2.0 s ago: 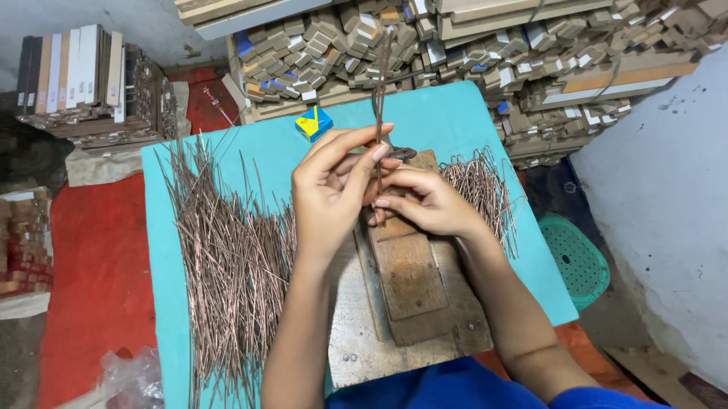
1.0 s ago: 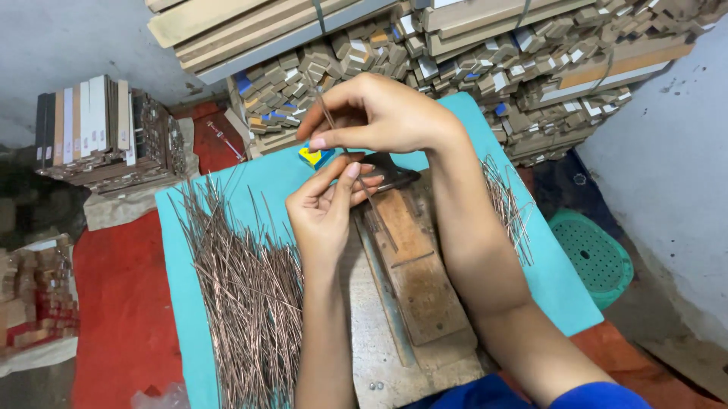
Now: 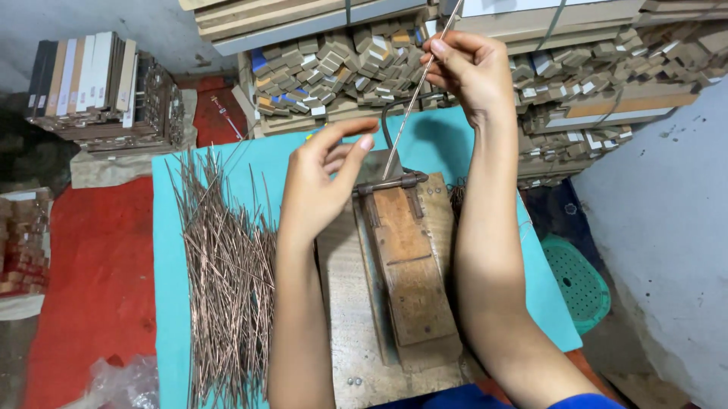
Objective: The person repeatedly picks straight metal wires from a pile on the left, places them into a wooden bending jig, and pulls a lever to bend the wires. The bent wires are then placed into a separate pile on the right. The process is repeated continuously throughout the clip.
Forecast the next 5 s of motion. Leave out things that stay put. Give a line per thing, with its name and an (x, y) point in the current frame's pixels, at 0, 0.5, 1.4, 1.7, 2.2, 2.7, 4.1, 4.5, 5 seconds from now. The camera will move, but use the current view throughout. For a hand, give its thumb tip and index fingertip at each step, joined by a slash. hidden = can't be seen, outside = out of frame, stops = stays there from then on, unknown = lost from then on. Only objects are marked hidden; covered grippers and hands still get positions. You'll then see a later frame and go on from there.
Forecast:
pair of copper wires: (419, 89) (420, 95) (422, 96) (392, 107) (383, 167) (394, 224) stops
curved metal jig lever: (384, 125) (384, 125) (384, 125) (384, 125) (384, 123) (384, 121) (465, 40) (527, 87) (463, 282)
wooden bending jig: (408, 260) (408, 260) (408, 260) (408, 260) (408, 260) (408, 260) (381, 263) stops
left hand: (369, 141)/(377, 126) (368, 213)/(381, 200) (365, 220)/(369, 196) (359, 222)/(372, 196) (386, 252)/(400, 218) (399, 259)/(404, 222) (385, 241)/(391, 204) (348, 224)/(350, 198) (346, 237)/(346, 202)
right hand: (432, 44)/(428, 41) (422, 62)/(423, 65) (419, 67)/(417, 70) (388, 75)/(384, 76) (365, 144)/(363, 145) (387, 104)/(394, 122) (438, 38)/(482, 2) (475, 130)/(521, 76) (431, 317)/(459, 286)

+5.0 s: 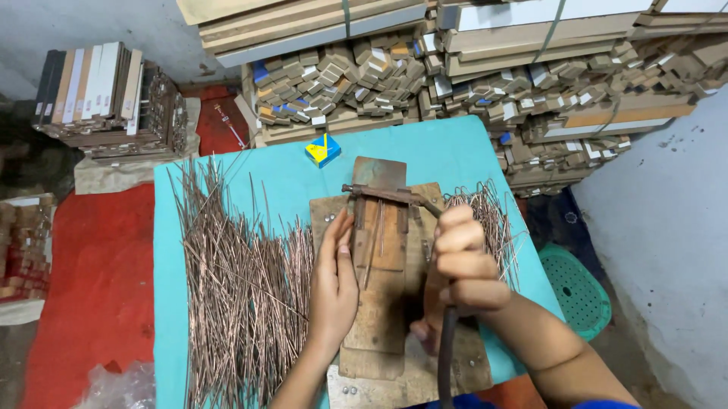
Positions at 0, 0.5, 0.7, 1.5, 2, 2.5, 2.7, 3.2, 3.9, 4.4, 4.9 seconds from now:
pair of copper wires: (377, 233) (377, 233) (377, 233) (377, 233) (396, 220) (443, 130) (503, 195) (492, 217) hidden hidden hidden
curved metal jig lever: (453, 293) (490, 250) (487, 162) (376, 132) stops
wooden bending jig: (379, 270) (404, 276) stops
left hand: (343, 247)/(343, 212) (384, 272)/(365, 224) (398, 280)/(405, 243) (372, 279)/(384, 246) (371, 255)/(383, 219) (464, 348)/(450, 296) (455, 348)/(444, 296) (396, 330)/(397, 280) (326, 305)/(330, 269) (276, 211)/(251, 199) (244, 202)/(252, 197)
right hand: (422, 326)/(449, 296) (457, 292)/(480, 250) (459, 186)/(478, 160) (373, 158)/(357, 147) (389, 191)/(379, 188) (460, 110)/(458, 102) (502, 165)/(492, 162) (474, 205)/(465, 196) (427, 259)/(419, 224) (421, 252)/(409, 236) (414, 275)/(403, 261)

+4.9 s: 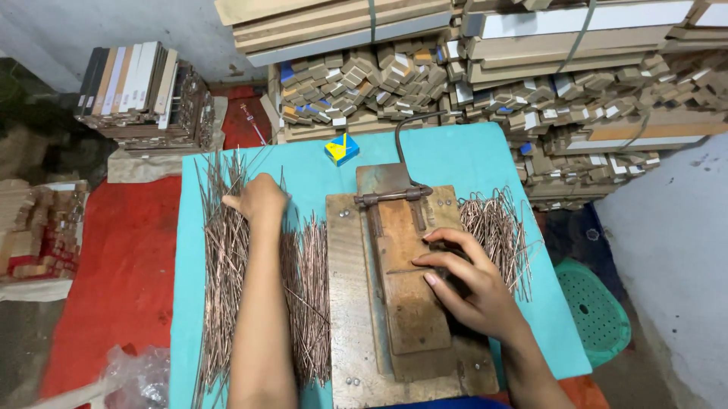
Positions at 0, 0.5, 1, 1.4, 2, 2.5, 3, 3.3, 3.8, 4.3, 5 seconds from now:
pair of copper wires: hidden (265, 168) (339, 239) (383, 249) (444, 256) (457, 237) (452, 221) (452, 217) (425, 153) (402, 124) (392, 178)
left hand: (266, 198)/(273, 194) (267, 132)/(262, 125) (366, 169)/(356, 153) (421, 206)/(415, 186) (451, 218)/(465, 194) (448, 212)/(459, 191) (445, 208)/(451, 189) (443, 209)/(455, 195) (417, 116)/(412, 87) (374, 203)/(392, 178) (393, 289)/(408, 239)
right hand: (429, 276)/(419, 261) (429, 270)/(415, 256) (360, 232)/(358, 206) (384, 250)/(380, 250) (424, 251)/(399, 253) (419, 237)/(404, 247) (412, 241)/(400, 239) (411, 239)/(404, 237) (396, 169)/(396, 163) (393, 138)/(392, 137) (388, 198)/(383, 193)

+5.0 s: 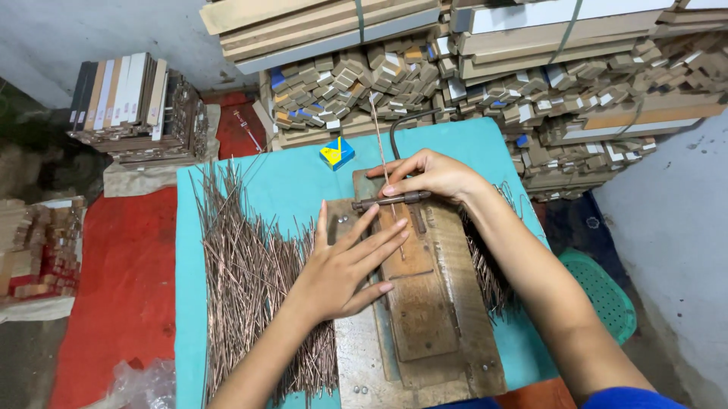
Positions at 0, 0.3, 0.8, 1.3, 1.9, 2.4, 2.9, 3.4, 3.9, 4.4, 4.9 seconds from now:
pair of copper wires: (387, 176) (386, 180) (402, 245) (402, 245) (402, 245) (402, 245) (402, 245) (402, 245) (399, 232) (404, 140) (486, 243)
curved metal jig lever: (392, 134) (392, 134) (392, 134) (394, 93) (487, 157) (494, 203) (400, 86) (393, 126) (392, 137) stops
left hand: (394, 286)/(408, 236) (392, 285)/(408, 238) (399, 297)/(414, 248) (403, 298)/(413, 243) (402, 295)/(411, 244) (402, 297)/(410, 243) (402, 297)/(410, 244) (400, 295)/(410, 244) (401, 291)/(402, 246) (325, 297)/(312, 254) (323, 314)/(306, 288)
right hand: (386, 195)/(380, 191) (376, 168)/(375, 172) (405, 134)/(411, 144) (385, 102)/(395, 124) (432, 191)/(481, 145) (441, 231)/(490, 200) (387, 101)/(395, 106) (394, 143)/(397, 144) (400, 219)/(425, 235) (413, 129)/(425, 155) (489, 226)/(493, 250)

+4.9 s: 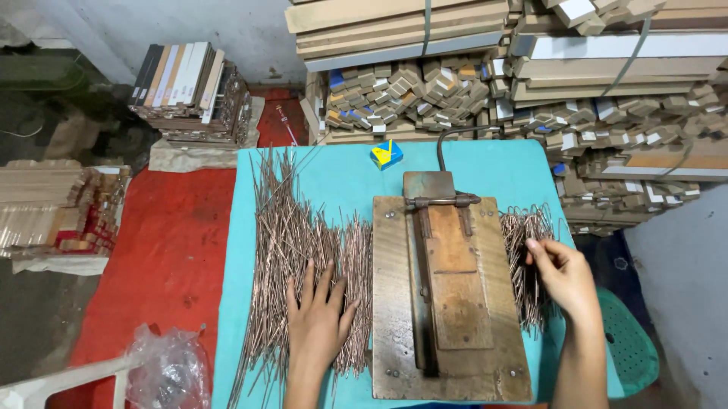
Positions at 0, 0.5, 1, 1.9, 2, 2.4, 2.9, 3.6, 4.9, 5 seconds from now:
pair of copper wires: hidden hidden hidden (314, 235) (318, 233) (323, 228) (316, 224) (309, 214) (482, 103) (474, 111)
left hand: (359, 303)/(345, 278) (349, 294)/(340, 268) (319, 315)/(307, 274) (319, 301)/(309, 277) (325, 292)/(311, 267) (320, 235)/(313, 232) (305, 190)/(301, 187) (315, 143)/(310, 138) (456, 147)/(468, 117) (442, 176)/(459, 149)
right hand: (530, 243)/(530, 267) (524, 251)/(535, 257) (452, 269)/(453, 263) (333, 245)/(341, 245) (339, 242)/(344, 245) (337, 238)/(342, 241) (323, 222)/(324, 226) (319, 209)/(319, 207) (464, 119)/(458, 115) (460, 125)/(456, 122)

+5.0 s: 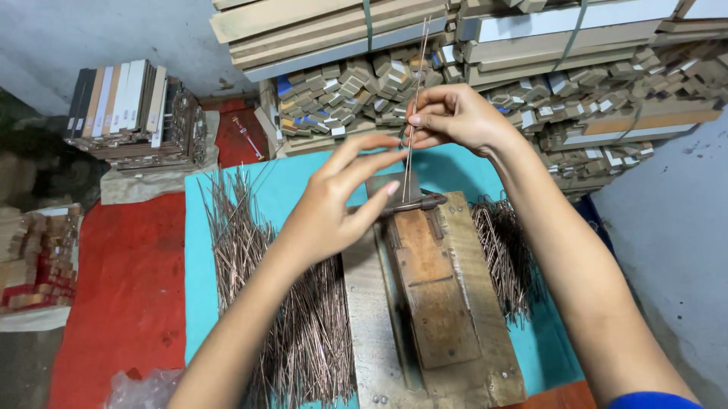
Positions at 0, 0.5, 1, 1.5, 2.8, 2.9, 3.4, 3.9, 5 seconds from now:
pair of copper wires: (415, 111) (405, 146) (402, 200) (405, 262) (405, 262) (405, 262) (405, 262) (405, 262) (410, 256)
curved metal jig lever: (403, 136) (403, 136) (403, 136) (403, 136) (526, 146) (534, 202) (529, 316) (451, 54) (393, 147)
left hand: (394, 186)/(408, 154) (372, 255)/(384, 232) (405, 297)/(418, 257) (415, 311)/(423, 259) (413, 322)/(423, 257) (414, 318)/(423, 255) (414, 312)/(422, 258) stops
right hand: (412, 122)/(408, 119) (404, 148)/(403, 146) (401, 199)/(397, 194) (410, 145)/(422, 158) (496, 164)/(522, 153) (500, 223)/(529, 209) (502, 339)/(503, 325) (454, 75)/(471, 31) (402, 234)/(426, 241)

